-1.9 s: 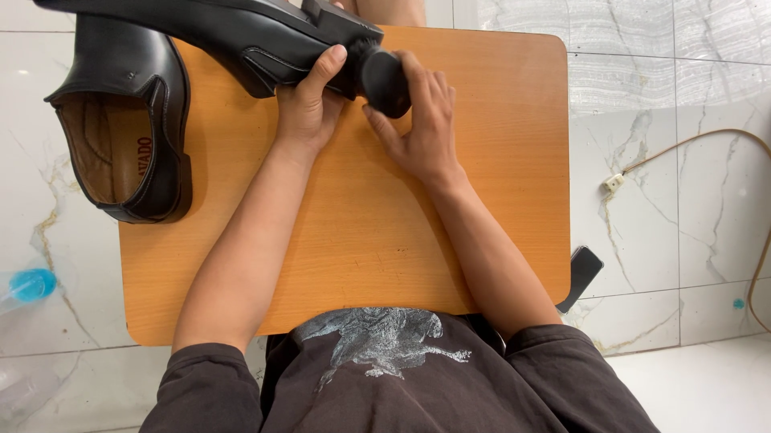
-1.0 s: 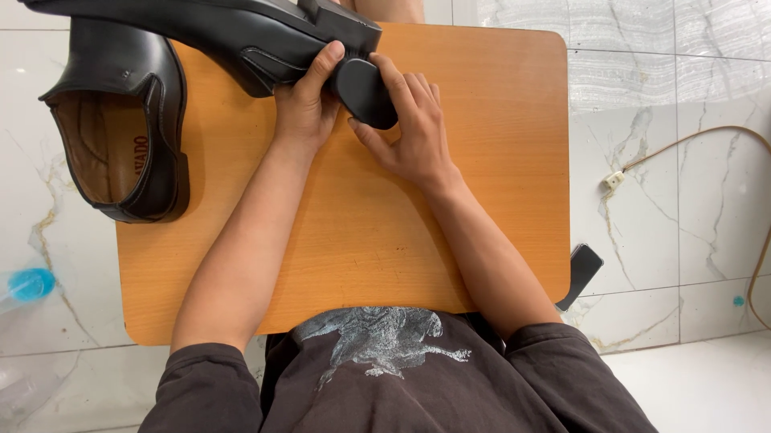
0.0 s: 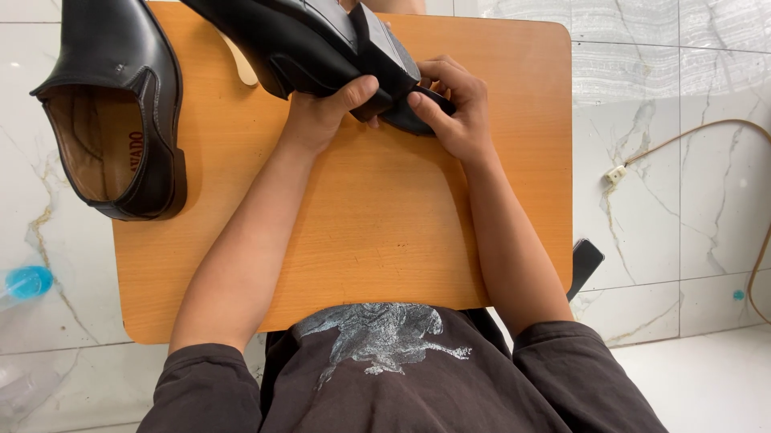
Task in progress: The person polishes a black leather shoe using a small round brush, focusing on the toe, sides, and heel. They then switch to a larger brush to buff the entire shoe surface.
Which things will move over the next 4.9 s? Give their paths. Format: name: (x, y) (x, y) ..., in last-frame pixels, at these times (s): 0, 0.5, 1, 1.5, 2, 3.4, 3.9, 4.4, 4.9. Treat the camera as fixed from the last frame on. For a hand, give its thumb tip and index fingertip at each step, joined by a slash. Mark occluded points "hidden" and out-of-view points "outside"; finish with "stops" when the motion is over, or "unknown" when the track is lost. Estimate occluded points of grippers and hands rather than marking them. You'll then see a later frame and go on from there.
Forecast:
black leather shoe: (295, 38) (300, 44) (303, 45) (307, 50) (309, 50) (285, 46) (310, 50) (303, 47) (293, 46)
black oval shoe brush: (416, 112) (417, 114) (415, 114) (413, 115) (410, 116) (395, 119) (416, 74) (412, 69) (408, 55)
left hand: (372, 82)/(372, 69) (376, 87)/(374, 75) (373, 84)/(372, 68) (376, 85)/(372, 73) (372, 84)/(371, 73) (319, 30)/(348, 27) (368, 51)/(372, 56) (358, 44)/(364, 47) (348, 41)/(358, 40)
right hand: (410, 96)/(409, 74) (405, 98)/(409, 83) (401, 99)/(408, 80) (400, 98)/(406, 81) (398, 97)/(405, 82) (387, 136)/(409, 105) (394, 90)/(427, 61) (401, 90)/(429, 72) (407, 83)/(431, 34)

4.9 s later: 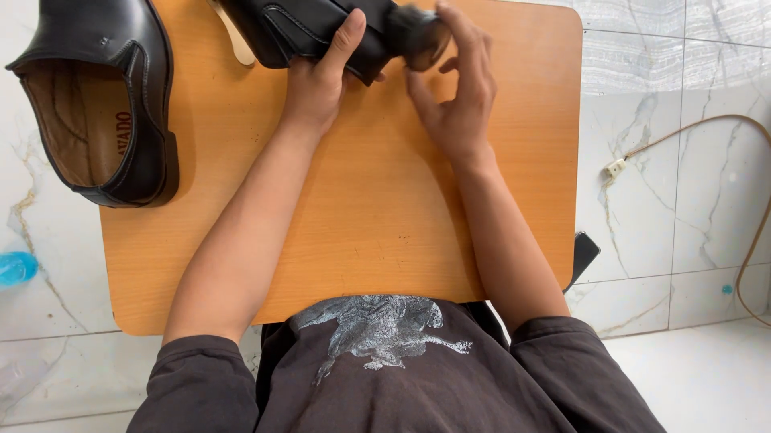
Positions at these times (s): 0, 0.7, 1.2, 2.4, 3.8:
black leather shoe: (295, 22) (290, 25) (273, 22) (371, 30) (352, 41)
black oval shoe brush: (418, 36) (412, 44) (435, 35) (458, 96) (488, 60)
left hand: (355, 18)/(365, 19) (352, 27)/(359, 19) (368, 46)/(364, 34) (386, 96)/(389, 67) (318, 130)/(391, 65)
right hand: (415, 67)/(444, 13) (398, 69)/(431, 15) (420, 57)/(454, 6) (460, 113)/(416, 46) (536, 26)/(455, 42)

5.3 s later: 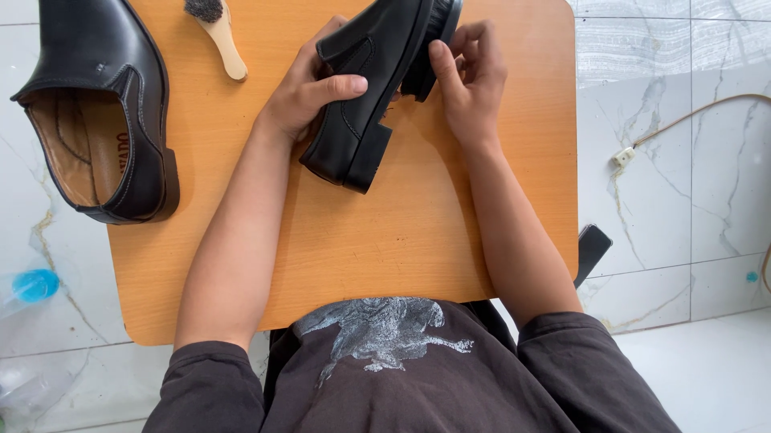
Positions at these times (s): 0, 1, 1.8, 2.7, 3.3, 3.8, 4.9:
black leather shoe: (379, 60) (393, 74) (372, 93) (366, 113) (363, 117) (357, 130) (341, 153)
black oval shoe brush: (434, 48) (443, 54) (428, 77) (427, 75) (416, 83) (422, 59) (398, 63)
left hand: (363, 89)/(373, 44) (359, 81)/(372, 65) (336, 93)/(375, 30) (355, 124)/(377, 39) (353, 132)/(359, 10) (342, 141)/(379, 42) (343, 109)/(374, 62)
right hand: (436, 46)/(454, 46) (454, 37)/(449, 73) (451, 50)/(447, 90) (441, 67)/(457, 89) (431, 73)/(447, 81) (424, 70)/(446, 57) (391, 72)/(410, 17)

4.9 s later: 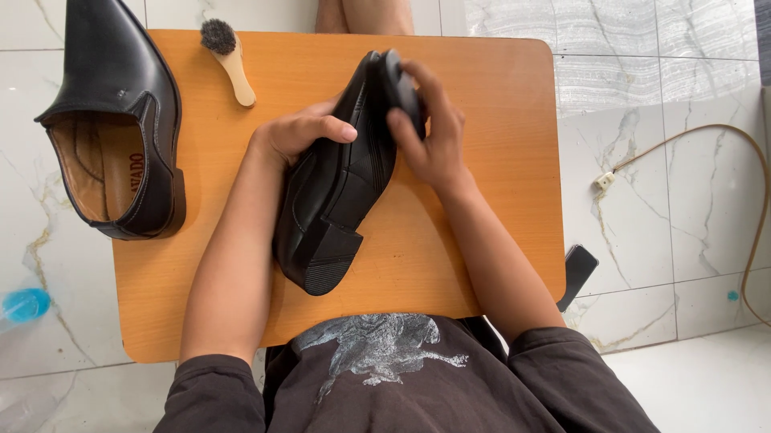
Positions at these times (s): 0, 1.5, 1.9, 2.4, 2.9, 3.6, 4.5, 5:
black leather shoe: (343, 174) (346, 176) (346, 174) (347, 171) (348, 167) (350, 161) (342, 147) (343, 145)
black oval shoe brush: (399, 94) (403, 81) (402, 84) (405, 79) (401, 85) (394, 95) (380, 141) (390, 98)
left hand: (347, 134)/(375, 93) (351, 140)/(381, 87) (349, 142)/(382, 81) (355, 139)/(381, 74) (356, 132)/(377, 74) (354, 117)/(369, 61) (342, 90)/(355, 55) (343, 85)/(358, 67)
right hand: (393, 102)/(409, 55) (400, 94)/(416, 48) (407, 92)/(416, 53) (409, 92)/(422, 49) (403, 94)/(419, 58) (402, 106)/(408, 70) (371, 154)/(390, 97) (377, 122)/(400, 78)

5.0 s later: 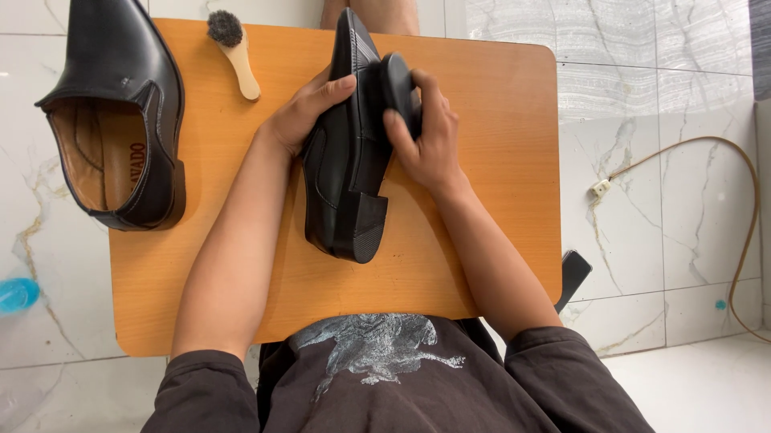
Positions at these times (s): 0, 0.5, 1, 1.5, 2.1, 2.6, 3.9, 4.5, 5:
black leather shoe: (347, 142) (345, 141) (350, 143) (350, 143) (344, 143) (347, 150) (349, 149) (345, 173) (345, 168)
black oval shoe brush: (396, 96) (388, 115) (407, 95) (403, 96) (386, 114) (358, 82) (384, 79) (408, 64) (409, 54)
left hand: (351, 82)/(365, 65) (346, 83)/(361, 62) (353, 90)/(367, 63) (352, 90)/(372, 66) (347, 89)/(365, 63) (357, 91)/(365, 53) (350, 87)/(368, 70) (361, 116)/(383, 101) (363, 114)/(386, 84)
right hand: (383, 120)/(407, 77) (379, 126)/(405, 81) (393, 115)/(418, 80) (392, 118)/(413, 98) (380, 140)/(404, 93) (343, 97)/(367, 46) (363, 80)/(381, 55) (388, 55)/(403, 41) (396, 46)/(408, 40)

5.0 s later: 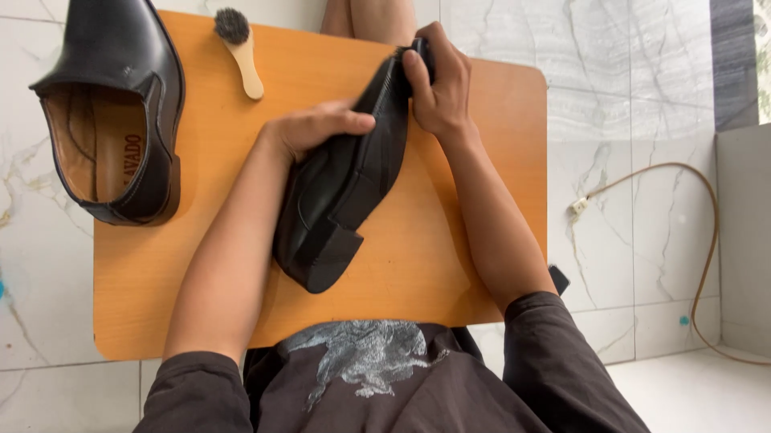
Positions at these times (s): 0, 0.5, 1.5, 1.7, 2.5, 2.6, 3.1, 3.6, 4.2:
black leather shoe: (347, 172) (348, 184) (348, 192) (353, 188) (353, 174) (349, 167) (371, 141) stops
black oval shoe brush: (417, 66) (409, 74) (406, 100) (416, 81) (445, 67) (475, 42) (468, 43) (465, 40) (467, 46)
small wooden-handled round brush: (241, 52) (241, 52) (241, 52) (241, 52) (241, 52) (241, 52) (241, 52) (241, 52) (236, 25)
left hand: (371, 120)/(390, 94) (378, 127)/(397, 126) (372, 131)/(394, 116) (375, 130)/(395, 118) (367, 112)/(385, 83) (365, 102)/(386, 114) (372, 80)/(379, 49) (382, 79)/(388, 69) (260, 44)/(213, 6)
right hand: (406, 57)/(415, 53) (403, 69)/(411, 57) (394, 91)/(406, 68) (399, 71)/(411, 59) (458, 49)/(453, 43) (477, 27)/(465, 18) (474, 26)/(464, 20) (469, 45)/(466, 17) (465, 46)/(465, 23)

